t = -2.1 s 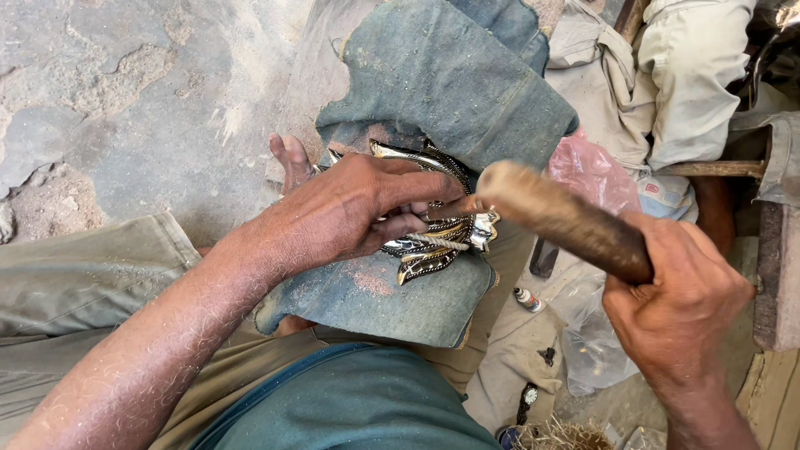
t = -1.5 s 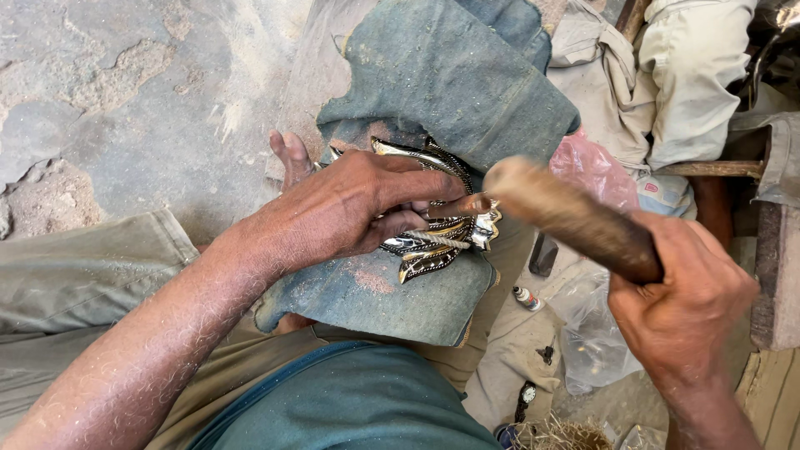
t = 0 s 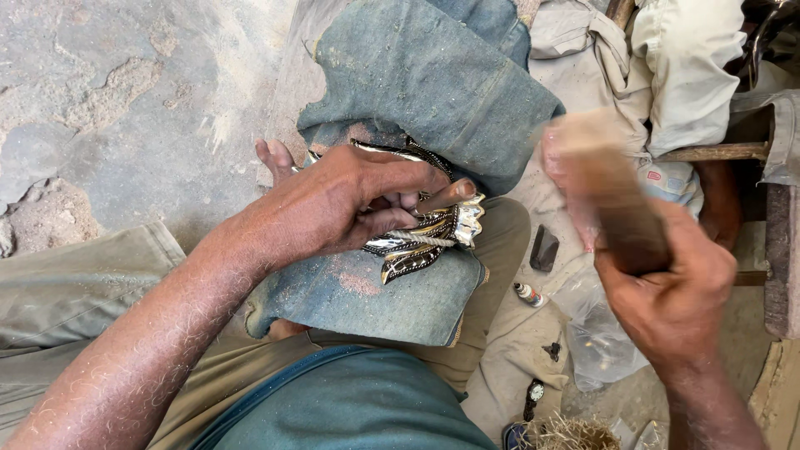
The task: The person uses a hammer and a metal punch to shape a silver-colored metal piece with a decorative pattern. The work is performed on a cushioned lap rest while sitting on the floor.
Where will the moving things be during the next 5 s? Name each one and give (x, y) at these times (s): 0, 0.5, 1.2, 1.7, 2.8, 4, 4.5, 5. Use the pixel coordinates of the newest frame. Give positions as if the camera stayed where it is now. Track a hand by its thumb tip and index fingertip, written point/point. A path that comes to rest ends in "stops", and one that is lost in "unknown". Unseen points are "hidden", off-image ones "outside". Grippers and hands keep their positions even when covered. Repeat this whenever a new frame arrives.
wooden stick mallet: (612, 202) (681, 197) (721, 218) (634, 198) (612, 192) (632, 171) (669, 162) (558, 184)
metal punch: (444, 198) (448, 197) (478, 177) (484, 174) (488, 176) stops
left hand: (413, 224)/(447, 188) (413, 226)/(451, 180) (450, 213)/(471, 179) (448, 207)/(474, 169) (452, 206)/(484, 167) (448, 209)/(474, 170) (449, 212)/(487, 167) (451, 213)/(493, 165)
right hand: (615, 245)/(631, 210) (604, 246)/(623, 213) (603, 255)/(629, 242) (598, 255)/(618, 231) (596, 243)/(612, 216) (572, 256)/(612, 205) (583, 247)/(621, 191) (570, 243)/(596, 189)

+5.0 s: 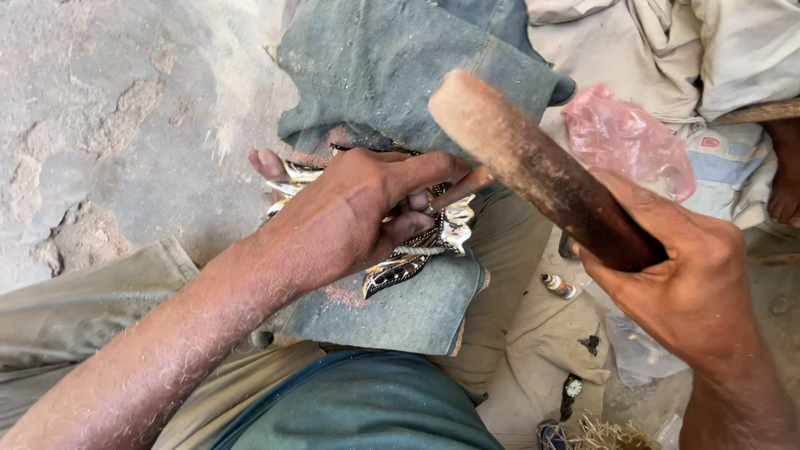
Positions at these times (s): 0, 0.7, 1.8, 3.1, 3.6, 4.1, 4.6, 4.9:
wooden stick mallet: (552, 179) (538, 170) (568, 209) (480, 313) (477, 312) outside outside (779, 299)
metal punch: (459, 190) (459, 193) (465, 200) (251, 206) (261, 184) (241, 133) (225, 126) (118, 44)
left hand: (427, 226)/(463, 171) (424, 230)/(461, 172) (430, 239)/(467, 181) (264, 204)/(268, 194) (258, 175)/(270, 173) (236, 119)/(257, 121) (238, 136)/(239, 128) (147, 93)/(139, 68)
right hand: (572, 244)/(596, 180) (562, 242)/(600, 164) (579, 274)/(611, 253) (436, 328)/(464, 297) (440, 334)/(473, 293) outside/(490, 372) outside (734, 297)/(715, 240)

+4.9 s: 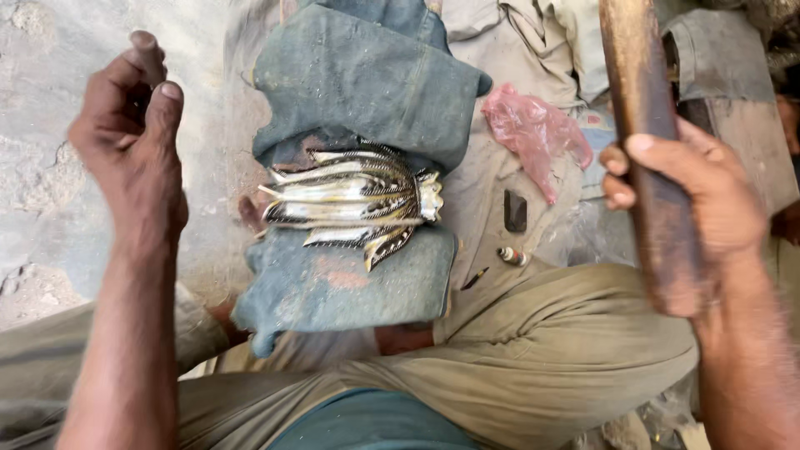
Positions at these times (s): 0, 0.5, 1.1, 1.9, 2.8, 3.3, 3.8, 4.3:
wooden stick mallet: (648, 144) (535, 99) (621, 256) (538, 273) (619, 144) (541, 69) (549, 70) (534, 65)
metal punch: (149, 60) (423, 196) (462, 224) (470, 237) (357, 229) (343, 230) (297, 153) (338, 145)
left hand: (174, 97)/(163, 80) (413, 226)/(423, 189) (439, 242)/(465, 206) (441, 239)/(473, 228) (327, 259)/(347, 216) (318, 257)/(339, 222) (316, 192)/(308, 156) (337, 182)/(342, 130)
right hand: (623, 148)/(606, 124) (517, 98)/(514, 88) (551, 316)/(562, 273) (518, 317)/(537, 293) (559, 188)/(564, 148) (509, 76)/(513, 53) (517, 90)/(522, 67) (494, 111)/(504, 79)

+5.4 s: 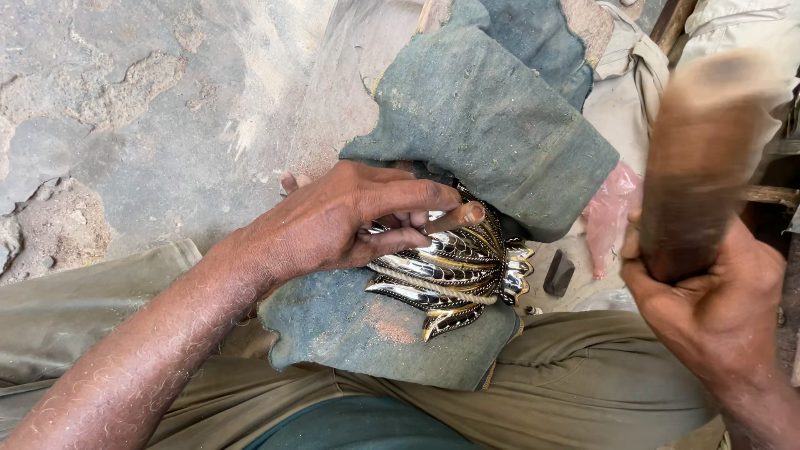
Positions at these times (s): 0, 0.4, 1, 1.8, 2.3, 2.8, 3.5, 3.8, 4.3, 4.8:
wooden stick mallet: (698, 175) (652, 183) (668, 157) (664, 136) (566, 188) (698, 143) (584, 182) (699, 178) (675, 128) (719, 173)
metal punch: (451, 220) (449, 213) (449, 205) (449, 202) (449, 206) (448, 203) (443, 203) (443, 204) (430, 194) (463, 202)
left hand: (429, 245)/(465, 200) (426, 240)/(466, 194) (423, 237)/(464, 188) (425, 237)/(468, 182) (425, 236)/(466, 184) (423, 235)/(463, 186) (417, 237)/(452, 187) (415, 239)/(448, 192) (426, 237)/(448, 179) (450, 248)/(471, 189)
right hand: (639, 251)/(646, 209) (628, 233)/(635, 194) (627, 233)/(638, 204) (609, 226)/(621, 194) (607, 222)/(622, 182) (612, 221)/(626, 185) (616, 227)/(625, 209) (610, 229)/(627, 202) (634, 210)/(647, 188) (640, 211)/(671, 188)

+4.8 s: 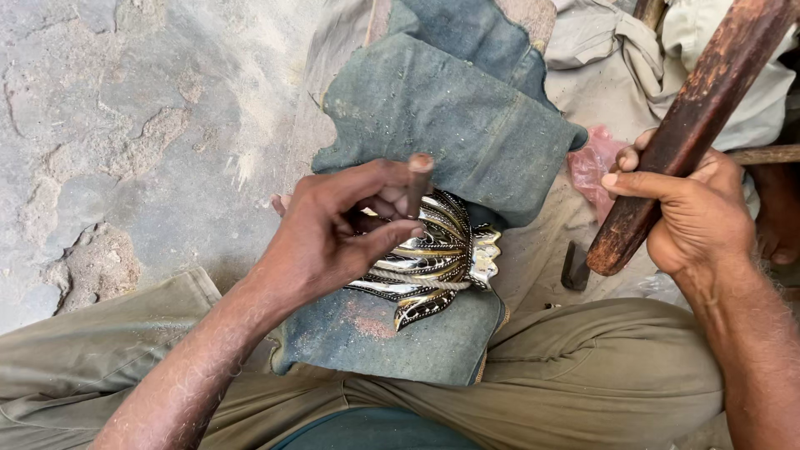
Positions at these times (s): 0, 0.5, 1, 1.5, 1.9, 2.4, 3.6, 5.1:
wooden stick mallet: (690, 125) (761, 207) (613, 196) (568, 217) (574, 216) (706, 176) (627, 185) (717, 183)
metal punch: (418, 188) (471, 179) (498, 204) (487, 216) (500, 219) (503, 216) (500, 213) (495, 211)
left hand: (414, 233)/(422, 174) (452, 229)/(473, 173) (466, 238)/(501, 183) (461, 242)/(504, 195) (465, 244)/(513, 200) (465, 240)/(507, 201) (458, 239)/(500, 198) (458, 237)/(502, 196)
right hand: (618, 177)/(645, 148) (701, 193)/(751, 140) (593, 296)/(619, 255) (589, 282)/(619, 254) (590, 284)/(620, 250) (583, 279)/(614, 259) (570, 269)/(600, 248) (586, 278)/(613, 250)

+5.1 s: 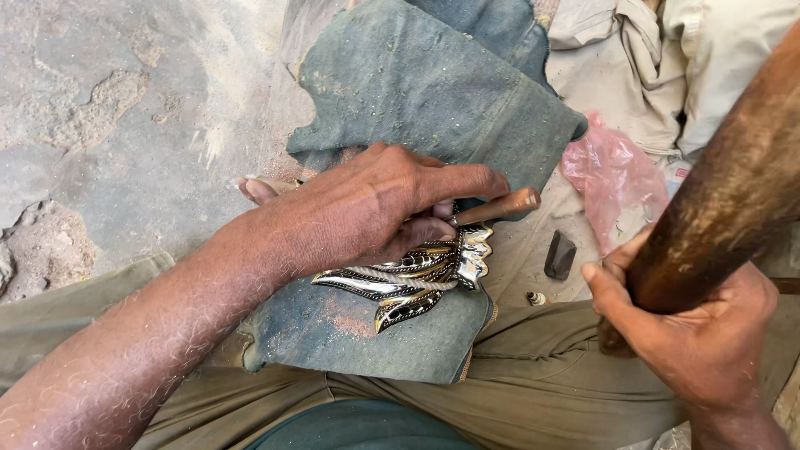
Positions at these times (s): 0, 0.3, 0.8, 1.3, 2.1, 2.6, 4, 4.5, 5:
wooden stick mallet: (731, 188) (726, 178) (761, 150) (551, 74) (520, 34) (462, 124) (561, 122) (575, 174) (783, 82)
metal punch: (496, 209) (476, 194) (416, 153) (389, 156) (393, 163) (401, 181) (403, 178) (409, 186) (385, 243)
left hand: (454, 235)/(505, 193) (448, 232)/(486, 179) (416, 206)/(412, 158) (401, 209)/(382, 153) (402, 213)/(383, 158) (404, 215)/(392, 161) (403, 221)/(397, 163) (403, 224)/(404, 165) (395, 259)/(385, 228)
right hand: (584, 281)/(614, 253) (594, 261)/(622, 229) (628, 244)/(669, 196) (668, 158)/(641, 86) (570, 106)/(554, 45) (572, 142)/(571, 99) (662, 196)/(647, 151) (662, 212)/(668, 182) (687, 140)/(718, 121)

